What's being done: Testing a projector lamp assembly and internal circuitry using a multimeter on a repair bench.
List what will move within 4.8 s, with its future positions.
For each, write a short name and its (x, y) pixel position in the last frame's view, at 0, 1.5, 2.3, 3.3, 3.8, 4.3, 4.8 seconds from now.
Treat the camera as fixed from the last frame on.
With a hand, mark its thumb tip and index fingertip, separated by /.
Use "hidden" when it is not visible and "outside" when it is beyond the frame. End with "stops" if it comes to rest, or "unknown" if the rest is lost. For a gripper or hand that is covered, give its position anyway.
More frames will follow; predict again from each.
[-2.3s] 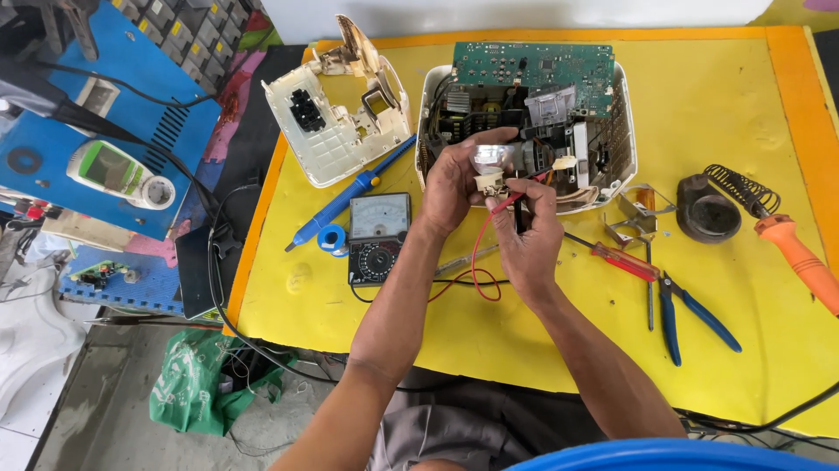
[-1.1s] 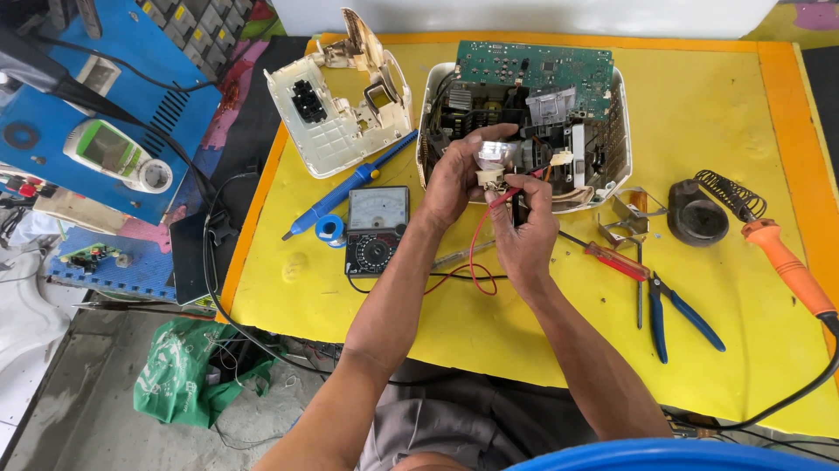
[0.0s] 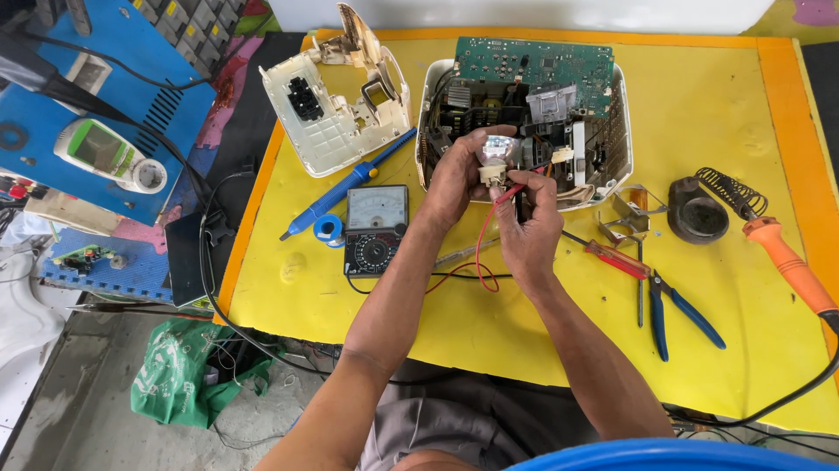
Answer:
left hand: (485, 138)/(513, 126) (489, 135)/(513, 128) (514, 163)/(512, 124) (512, 164)/(506, 127) (509, 167)/(504, 125) (511, 167)/(504, 125) (510, 160)/(503, 127)

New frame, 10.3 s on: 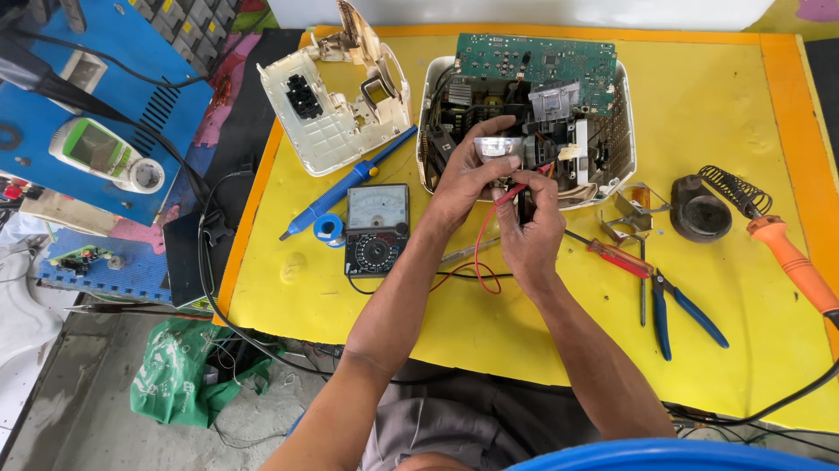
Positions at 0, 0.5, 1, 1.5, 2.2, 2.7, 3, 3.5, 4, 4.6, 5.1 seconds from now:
projector lamp with wire connector: (496, 149) (504, 145) (526, 154) (530, 161) (537, 165) (536, 168) (537, 168) (535, 170) (519, 161) (523, 170) (527, 169)
red multimeter probe: (516, 188) (551, 195) (573, 175) (582, 173) (590, 172) (594, 172) (595, 171) (592, 173) (599, 169) (584, 169) (569, 183)
black multimeter probe: (522, 207) (545, 194) (571, 194) (576, 189) (580, 186) (585, 184) (585, 185) (582, 186) (590, 157) (561, 163) (554, 170)
left hand: (514, 160)/(508, 118) (495, 146)/(514, 107) (529, 179)/(527, 114) (538, 188)/(529, 149) (554, 195)/(541, 120) (540, 200)/(533, 132) (548, 200)/(541, 126) (553, 203)/(549, 134) (535, 176)/(532, 136) (528, 168)/(528, 140) (539, 187)/(541, 153)
right hand: (499, 189)/(519, 177) (529, 184)/(553, 165) (529, 177)/(568, 153) (544, 175)/(583, 148) (560, 170)/(586, 155) (561, 165)/(585, 151) (563, 164)/(588, 152) (563, 166)/(587, 156) (583, 158)/(590, 139) (560, 170)/(584, 150) (553, 169)/(549, 168)

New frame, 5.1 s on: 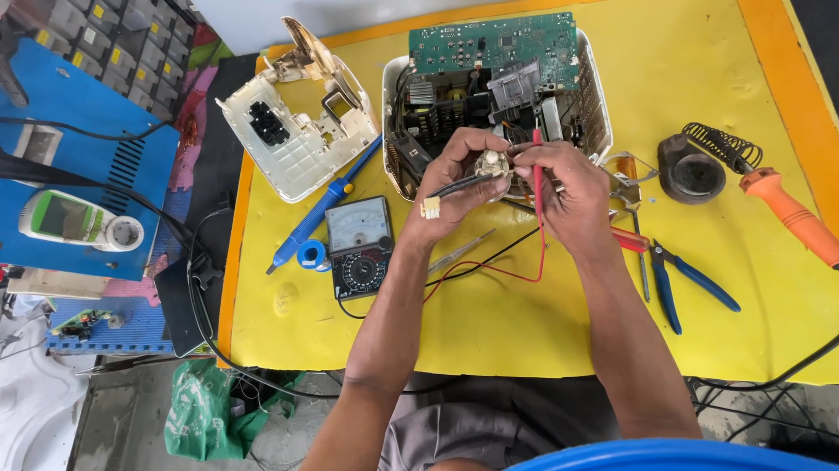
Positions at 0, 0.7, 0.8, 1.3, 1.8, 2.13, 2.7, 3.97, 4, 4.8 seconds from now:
red multimeter probe: (537, 173) (551, 161) (559, 156) (557, 157) (553, 161) (551, 168) (533, 175) stops
black multimeter probe: (520, 162) (526, 179) (528, 182) (523, 158) (525, 159) (523, 165) (503, 187) (512, 181) (512, 181) (516, 188)
left hand: (507, 182)/(503, 147) (503, 193)/(495, 157) (503, 190)/(497, 156) (505, 187)/(489, 153) (508, 178)/(492, 160) (504, 192)/(481, 165) (491, 170)/(481, 138) (500, 176)/(497, 137) stops
right hand: (519, 160)/(514, 161) (524, 160)/(537, 143) (525, 166)/(545, 143) (523, 165)/(544, 142) (522, 167)/(542, 146) (521, 171)/(538, 152) (505, 195)/(517, 174) (511, 184)/(521, 167) (511, 185)/(521, 166) (527, 171)/(524, 152)

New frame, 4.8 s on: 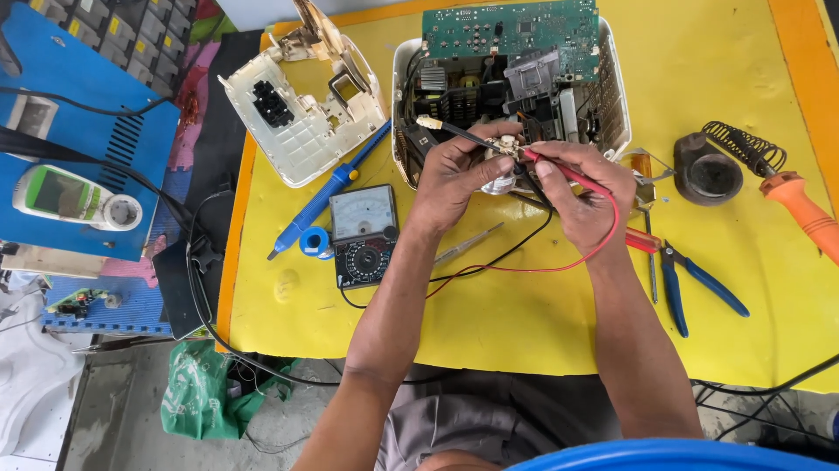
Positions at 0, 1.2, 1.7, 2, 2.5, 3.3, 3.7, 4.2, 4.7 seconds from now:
projector lamp with wire connector: (499, 164) (517, 170) (517, 175) (519, 178) (514, 174) (514, 165) (495, 155) (507, 162) (501, 175)
red multimeter probe: (557, 167) (570, 177) (571, 177) (570, 177) (567, 177) (575, 170) (551, 169) stops
black multimeter probe: (532, 183) (544, 189) (537, 188) (526, 187) (525, 187) (539, 187) (518, 161) (532, 165) (531, 164)
left hand: (514, 164)/(513, 128) (531, 190)/(533, 142) (537, 191)/(537, 144) (532, 191)/(537, 143) (531, 184)/(530, 136) (531, 180)/(530, 131) (509, 151)/(505, 115) (504, 151)/(510, 124) (505, 136)/(513, 135)
right hand: (545, 166)/(543, 146) (550, 169)/(546, 156) (543, 169)/(542, 161) (539, 163)/(542, 165) (537, 163)/(539, 158) (560, 158)/(554, 146) (522, 164)/(521, 142) (538, 157)/(525, 134) (539, 157)/(524, 138)

